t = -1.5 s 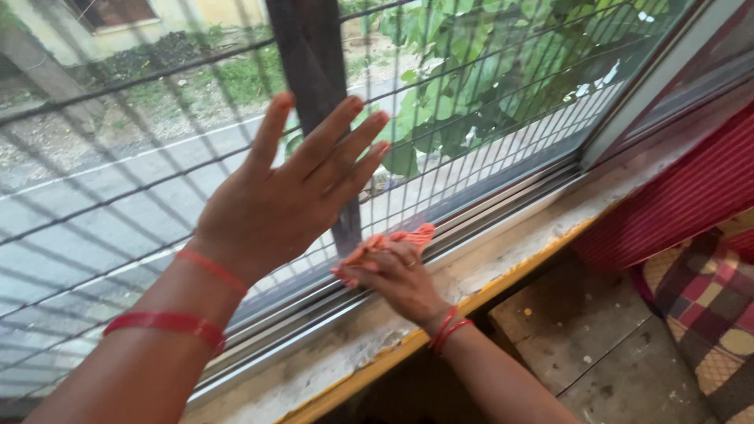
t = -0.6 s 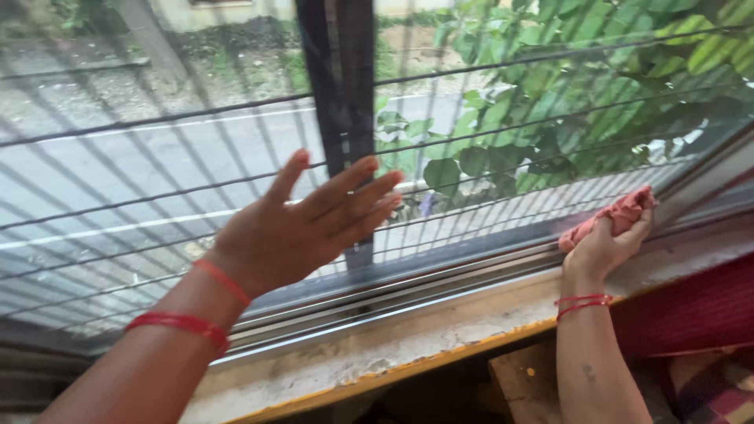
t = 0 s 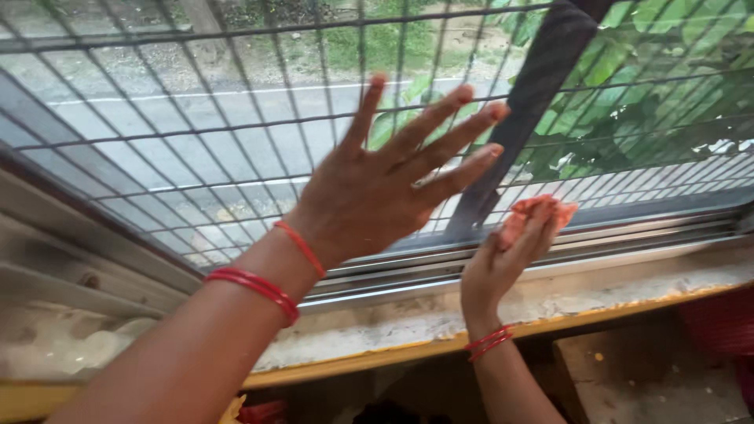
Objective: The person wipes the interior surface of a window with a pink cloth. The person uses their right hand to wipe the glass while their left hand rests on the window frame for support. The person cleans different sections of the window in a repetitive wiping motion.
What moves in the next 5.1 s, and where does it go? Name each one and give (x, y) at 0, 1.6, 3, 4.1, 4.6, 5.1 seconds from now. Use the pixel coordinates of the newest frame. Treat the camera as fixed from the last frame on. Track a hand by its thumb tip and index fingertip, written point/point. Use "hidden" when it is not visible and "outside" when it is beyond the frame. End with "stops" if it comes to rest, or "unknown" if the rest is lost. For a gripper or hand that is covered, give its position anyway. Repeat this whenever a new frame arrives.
pink cloth: (536, 218) hidden hidden outside outside outside
left hand: (441, 183)/(496, 146) outside outside outside outside outside
right hand: (501, 234)/(547, 201) outside unknown

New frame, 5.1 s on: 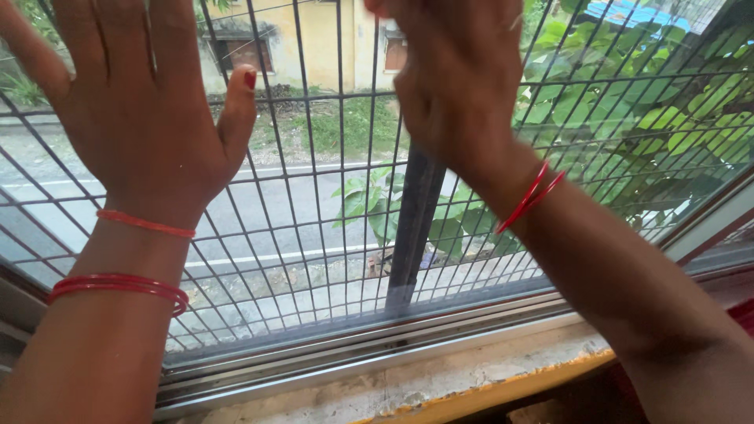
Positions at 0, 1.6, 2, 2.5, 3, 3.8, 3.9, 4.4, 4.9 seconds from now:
pink cloth: (379, 7) outside hidden hidden hidden hidden hidden hidden outside

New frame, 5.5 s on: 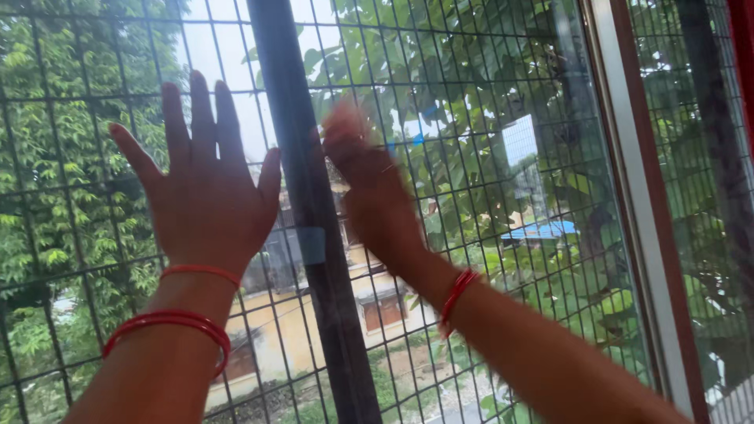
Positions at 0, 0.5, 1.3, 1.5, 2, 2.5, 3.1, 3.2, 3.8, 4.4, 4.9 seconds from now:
pink cloth: (345, 127) (455, 114) (577, 121) (553, 92) (394, 72) (80, 74) (274, 48) (217, 60) (52, 263) (270, 210) (455, 151)
left hand: (275, 149)/(220, 82) (250, 153)/(202, 89) (280, 147)/(233, 81) (273, 133)/(217, 67) (198, 114)/(116, 44) (81, 104)/(1, 47) (77, 133)/(0, 61) (75, 121)/(14, 65) (37, 175)/(12, 120) (283, 295)/(238, 228) (248, 322)/(218, 255)
right hand: (360, 181)/(333, 149) (459, 155)/(435, 127) (560, 135)/(558, 112) (534, 110)/(531, 87) (383, 28)/(377, 16) (236, 93)/(226, 84) (275, 92)/(245, 53) (233, 117)/(191, 76) (50, 328)/(29, 302) (278, 251)/(255, 224) (468, 183)/(439, 155)

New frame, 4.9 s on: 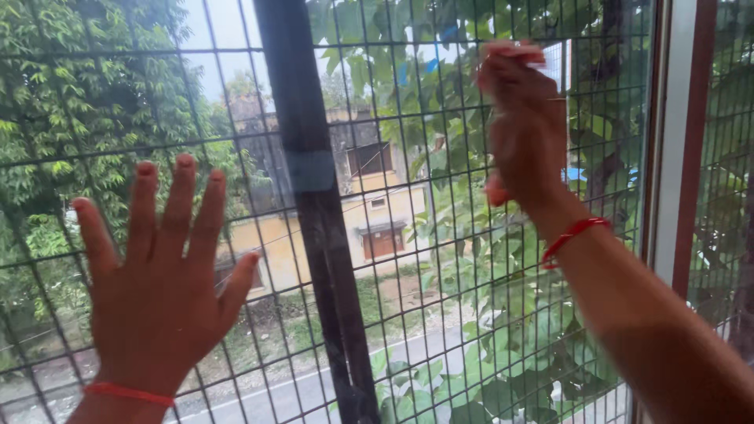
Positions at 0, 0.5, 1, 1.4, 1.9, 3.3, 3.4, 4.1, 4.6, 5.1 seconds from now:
pink cloth: (507, 68) (650, 139) (522, 143) (295, 253) (494, 193) (329, 199) (280, 206) outside (11, 237) outside
left hand: (255, 253)/(218, 175) (245, 252)/(209, 174) (287, 240)/(254, 166) (265, 231)/(258, 165) (223, 235)/(221, 172) (233, 262)/(176, 187) (182, 273)/(108, 198) outside outside outside
right hand: (514, 112)/(486, 73) (630, 155)/(631, 123) (518, 175)/(494, 143) (303, 292)/(285, 265) (493, 219)/(469, 184) (331, 243)/(286, 195) (288, 255)/(232, 203) outside (61, 320)/outside outside

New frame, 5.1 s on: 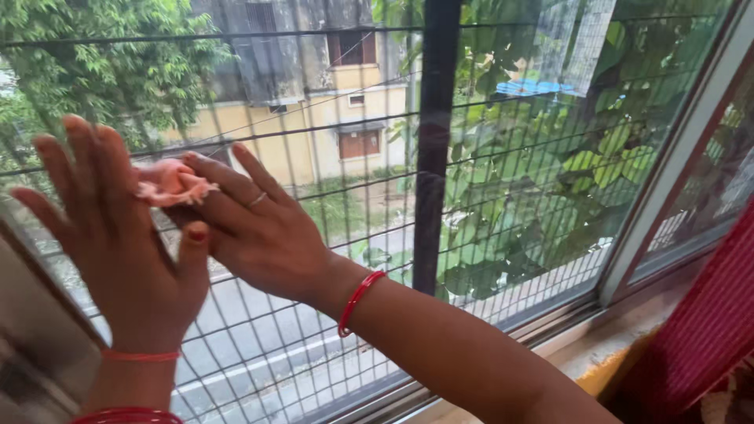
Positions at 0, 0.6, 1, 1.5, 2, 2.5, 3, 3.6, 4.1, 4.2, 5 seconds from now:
pink cloth: (173, 184) (398, 153) (493, 125) (672, 119) (681, 133) (587, 165) (468, 196) (160, 297) (51, 366) (71, 368) (380, 263)
left hand: (195, 216)/(107, 129) (420, 204)/(376, 140) (407, 208)/(378, 144) (401, 210)/(380, 147) (438, 203)/(420, 140) (493, 216)/(465, 145) (359, 252)/(314, 178) (107, 341)/(24, 248) (23, 398)/outside (54, 388)/outside (419, 284)/(380, 214)
right hand: (201, 230)/(178, 207) (405, 190)/(386, 165) (488, 154)/(474, 124) (650, 144)/(663, 99) (651, 150)/(667, 112) (560, 189)/(576, 146) (445, 231)/(451, 181) (148, 337)/(137, 318) (54, 418)/(19, 385) (74, 411)/(36, 386) (389, 284)/(386, 277)

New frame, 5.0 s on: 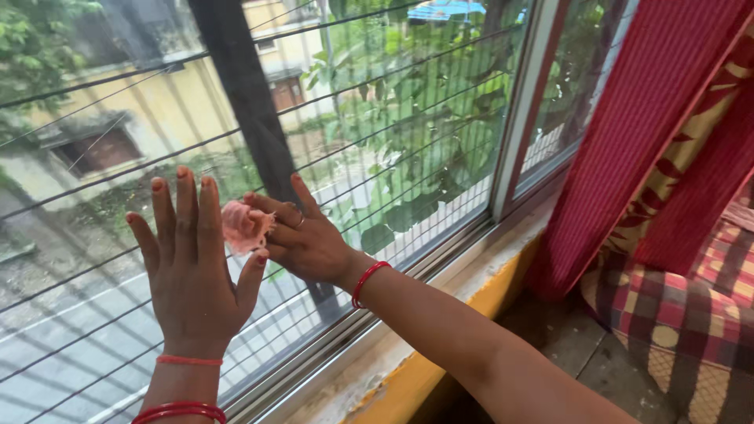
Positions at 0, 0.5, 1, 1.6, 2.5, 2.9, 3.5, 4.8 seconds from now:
pink cloth: (246, 227) (376, 154) (473, 107) (511, 99) (398, 184) (295, 237) hidden hidden
left hand: (265, 243)/(204, 182) (343, 211)/(311, 157) (322, 216)/(302, 166) (323, 214)/(310, 165) (267, 263)/(263, 212) (126, 315)/(113, 267) outside unknown
right hand: (262, 246)/(254, 240) (382, 185)/(362, 148) (465, 131)/(464, 92) (493, 119)/(507, 79) (377, 212)/(391, 168) (280, 276)/(276, 225) outside unknown

